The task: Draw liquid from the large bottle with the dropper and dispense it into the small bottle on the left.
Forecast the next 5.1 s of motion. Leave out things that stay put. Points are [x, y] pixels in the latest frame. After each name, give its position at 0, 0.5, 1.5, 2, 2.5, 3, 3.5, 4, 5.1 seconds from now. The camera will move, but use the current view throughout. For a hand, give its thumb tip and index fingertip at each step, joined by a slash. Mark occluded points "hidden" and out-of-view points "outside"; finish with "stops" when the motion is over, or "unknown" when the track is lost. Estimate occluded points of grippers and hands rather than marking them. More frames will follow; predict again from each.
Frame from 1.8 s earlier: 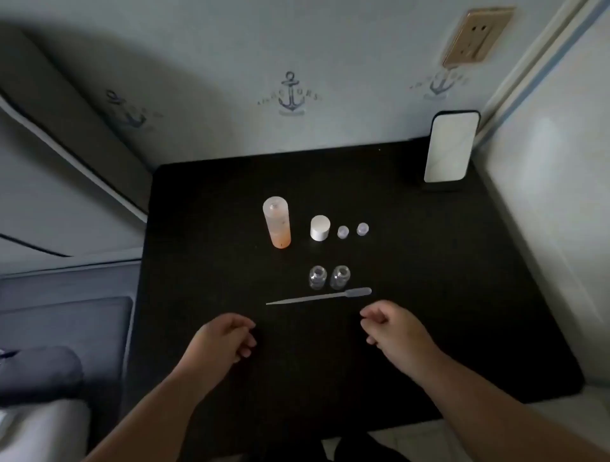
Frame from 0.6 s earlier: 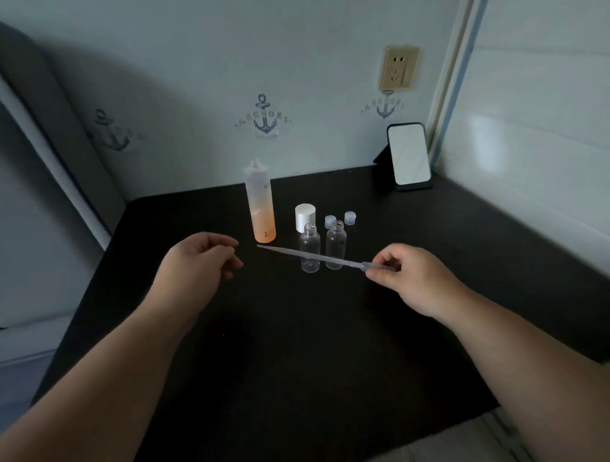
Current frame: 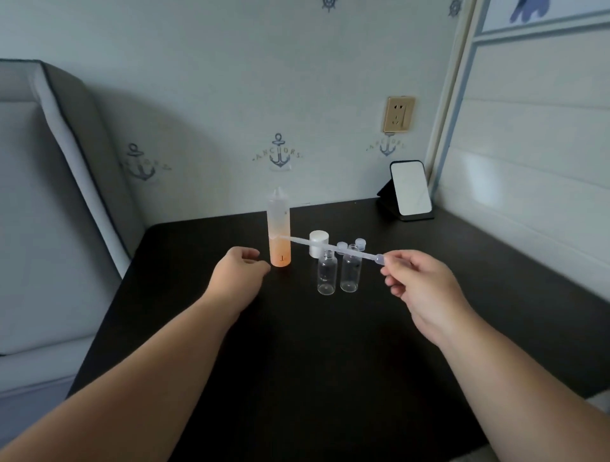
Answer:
clear plastic dropper: [341, 251] [360, 215] [351, 199] [357, 197] [362, 195] [364, 190] [357, 177] [357, 179] [343, 181]
tall frosted orange bottle: [279, 230] [279, 229] [276, 245] [277, 244] [279, 242] [283, 242] [282, 241] [285, 243] [293, 241]
left hand: [267, 265]/[255, 248] [293, 241]/[267, 225] [283, 255]/[267, 239] [284, 255]/[268, 238] [286, 256]/[274, 239] [288, 258]/[277, 240] [288, 256]/[278, 239] [287, 258]/[281, 239] [294, 258]/[291, 245]
right hand: [387, 260]/[381, 258] [391, 224]/[389, 225] [394, 195]/[387, 200] [401, 189]/[398, 194] [404, 185]/[399, 190] [405, 176]/[404, 183] [392, 157]/[392, 164] [389, 155]/[394, 163] [369, 149]/[366, 146]

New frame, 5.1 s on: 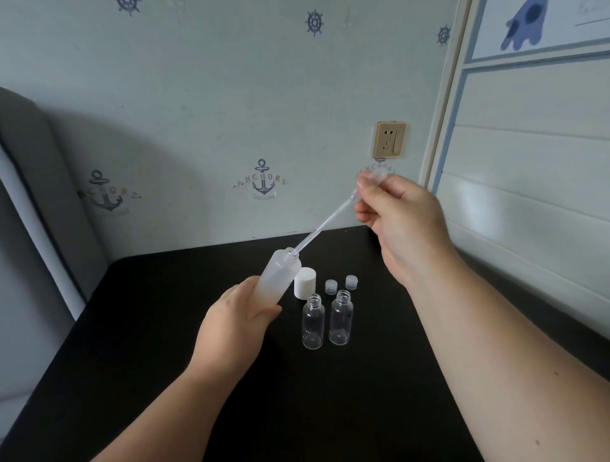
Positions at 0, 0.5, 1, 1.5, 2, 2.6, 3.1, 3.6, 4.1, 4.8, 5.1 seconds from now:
clear plastic dropper: [329, 220] [358, 215] [367, 252] [370, 261] [370, 262] [355, 274] [357, 275] [360, 276] [359, 280] [363, 283] [366, 271]
tall frosted orange bottle: [273, 286] [265, 280] stops
small clear bottle: [313, 323] [313, 323] [313, 323] [313, 323] [313, 322] [287, 344] [285, 333] [294, 331] [298, 333] [302, 340] [298, 339]
left hand: [274, 305]/[271, 290] [271, 297]/[266, 290] [270, 293]/[252, 274] [253, 304]/[237, 274] [332, 338]/[310, 308] [303, 367]/[288, 348] [300, 356]/[291, 339] [302, 355]/[304, 331] [309, 354]/[314, 321] [310, 362]/[310, 333] [312, 365]/[308, 346]
right hand: [359, 183]/[355, 180] [409, 196]/[406, 197] [411, 237]/[408, 237] [409, 245]/[408, 249] [409, 245]/[411, 250] [395, 247]/[395, 253] [398, 247]/[395, 251] [401, 249]/[392, 247] [394, 255]/[388, 257] [395, 256]/[393, 250] [406, 245]/[397, 242]

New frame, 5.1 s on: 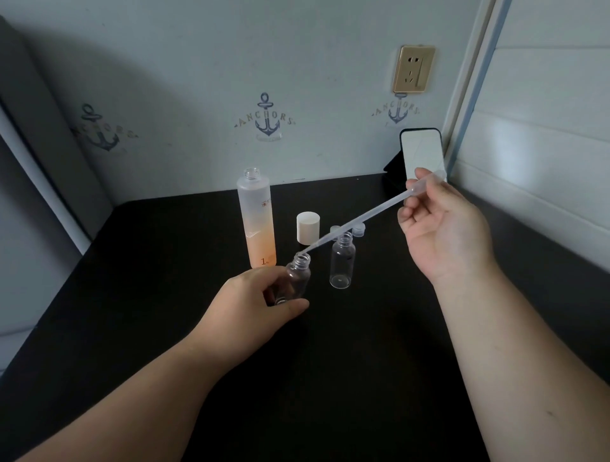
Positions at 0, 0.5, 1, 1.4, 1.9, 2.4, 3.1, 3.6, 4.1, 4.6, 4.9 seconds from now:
clear plastic dropper: [372, 212] [375, 223] [376, 221] [370, 213] [382, 190] [387, 187] [392, 186] [369, 185] [329, 199] [368, 184] [389, 183]
tall frosted orange bottle: [257, 221] [257, 221] [257, 221] [259, 223] [280, 228] stops
small clear bottle: [295, 280] [299, 289] stops
left hand: [307, 304]/[303, 286] [315, 316]/[305, 293] [270, 246]/[229, 213] [274, 235]/[251, 215] [289, 248]/[284, 225] [291, 246]/[288, 219] [282, 250]/[279, 224] [281, 252]/[282, 224] [283, 252]/[285, 221] [283, 252]/[284, 221] [282, 249]/[279, 222]
right hand: [419, 183]/[409, 178] [428, 206]/[419, 202] [427, 206]/[422, 203] [427, 205]/[419, 201] [448, 193]/[443, 190] [451, 188]/[443, 187] [446, 177]/[453, 174] [422, 166]/[424, 162] [376, 175]/[373, 175] [421, 165]/[417, 165] [449, 173]/[443, 169]

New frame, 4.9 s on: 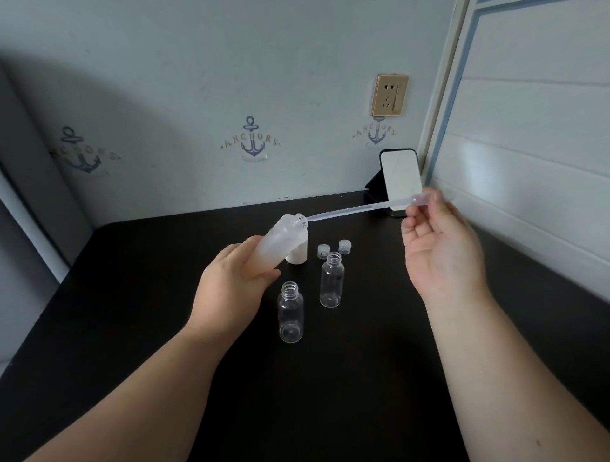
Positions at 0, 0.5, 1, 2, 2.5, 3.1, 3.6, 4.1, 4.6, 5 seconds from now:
clear plastic dropper: [375, 206] [373, 219] [363, 240] [363, 246] [361, 253] [359, 259] [373, 243] [368, 235] [358, 229] [354, 231]
left hand: [272, 270]/[270, 244] [277, 263]/[273, 250] [280, 266]/[258, 241] [305, 329]/[295, 309] [297, 324]/[301, 293] [294, 322]/[298, 294] [301, 325]/[298, 307] [297, 334]/[297, 301] [270, 270]/[239, 238] [276, 276]/[259, 253]
right hand: [429, 196]/[424, 193] [425, 210]/[425, 212] [414, 215]/[406, 214] [409, 216]/[406, 223] [402, 222]/[394, 220] [401, 228]/[394, 223] [421, 220]/[411, 213] [416, 221]/[409, 219] [404, 226]/[399, 220] [405, 222]/[399, 219]

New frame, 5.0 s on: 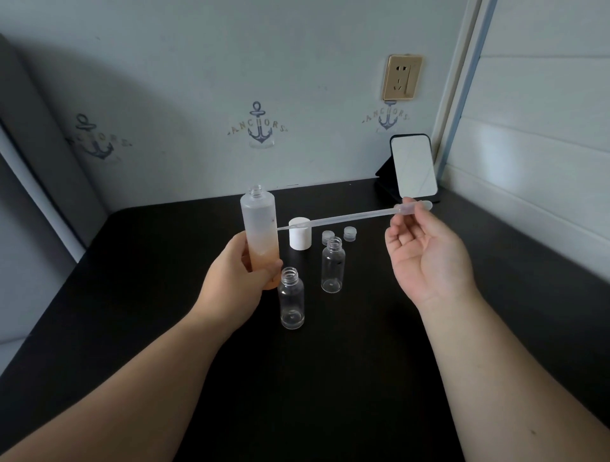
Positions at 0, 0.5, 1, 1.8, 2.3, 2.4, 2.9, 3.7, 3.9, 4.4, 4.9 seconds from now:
clear plastic dropper: [356, 216] [362, 197] [373, 200] [351, 215] [325, 223] [331, 222] [377, 205] [364, 232] [365, 234] [365, 235] [373, 233]
tall frosted orange bottle: [262, 239] [264, 240] [266, 241] [274, 248] [277, 248] [276, 248] [270, 242] [248, 236] stops
small clear bottle: [292, 300] [292, 300] [292, 300] [292, 300] [292, 300] [292, 300] [292, 300] [292, 300] [292, 300] [293, 300] [291, 287]
left hand: [278, 260]/[261, 237] [274, 266]/[268, 238] [269, 266]/[269, 238] [264, 270]/[265, 233] [267, 271]/[265, 232] [267, 271]/[265, 233] [263, 266]/[263, 239] [267, 255]/[243, 230] [264, 255]/[236, 227] [301, 293]/[296, 273] [300, 304]/[301, 288]
right hand: [408, 207]/[401, 204] [420, 199]/[412, 194] [429, 195]/[426, 193] [401, 202]/[402, 196] [377, 207]/[371, 202] [382, 205]/[376, 201] [433, 196]/[425, 198] [413, 206]/[405, 207] [413, 207]/[403, 205] [415, 208]/[404, 205] [417, 203]/[411, 201]

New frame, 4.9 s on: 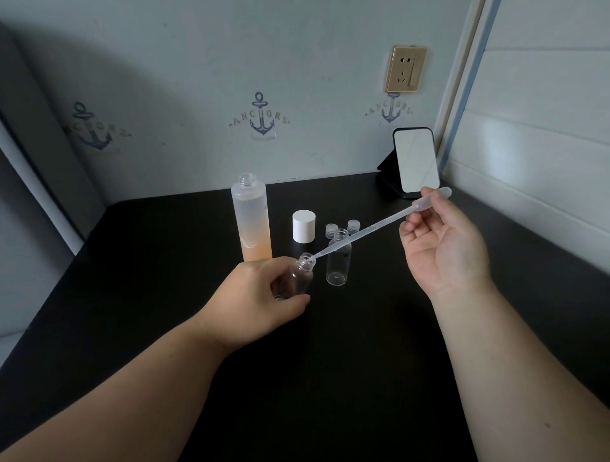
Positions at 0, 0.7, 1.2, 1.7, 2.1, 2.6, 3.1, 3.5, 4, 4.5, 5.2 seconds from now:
clear plastic dropper: [379, 225] [375, 235] [375, 218] [380, 223] [372, 218] [371, 208] [378, 203] [386, 212] [359, 222] [328, 235] [375, 216]
tall frosted orange bottle: [253, 225] [253, 225] [253, 225] [253, 225] [253, 225] [255, 231] [267, 234] [268, 240] [277, 245] [283, 247] [276, 241]
small clear bottle: [295, 279] [296, 283] [294, 282] [303, 291] stops
left hand: [307, 296]/[307, 280] [310, 299]/[306, 286] [313, 299]/[304, 284] [324, 317]/[311, 293] [240, 241]/[225, 218] [271, 243]/[251, 217] [276, 253]/[275, 229] [268, 258]/[269, 223] [270, 264]/[271, 225] [275, 267]/[274, 225] [270, 261]/[265, 220]
right hand: [425, 195]/[418, 192] [421, 197]/[425, 204] [419, 184]/[410, 187] [433, 213]/[428, 206] [427, 213]/[423, 209] [427, 210]/[423, 206] [437, 208]/[435, 205] [440, 210]/[445, 210] [414, 216]/[417, 212] [385, 227]/[380, 218] [434, 212]/[430, 205]

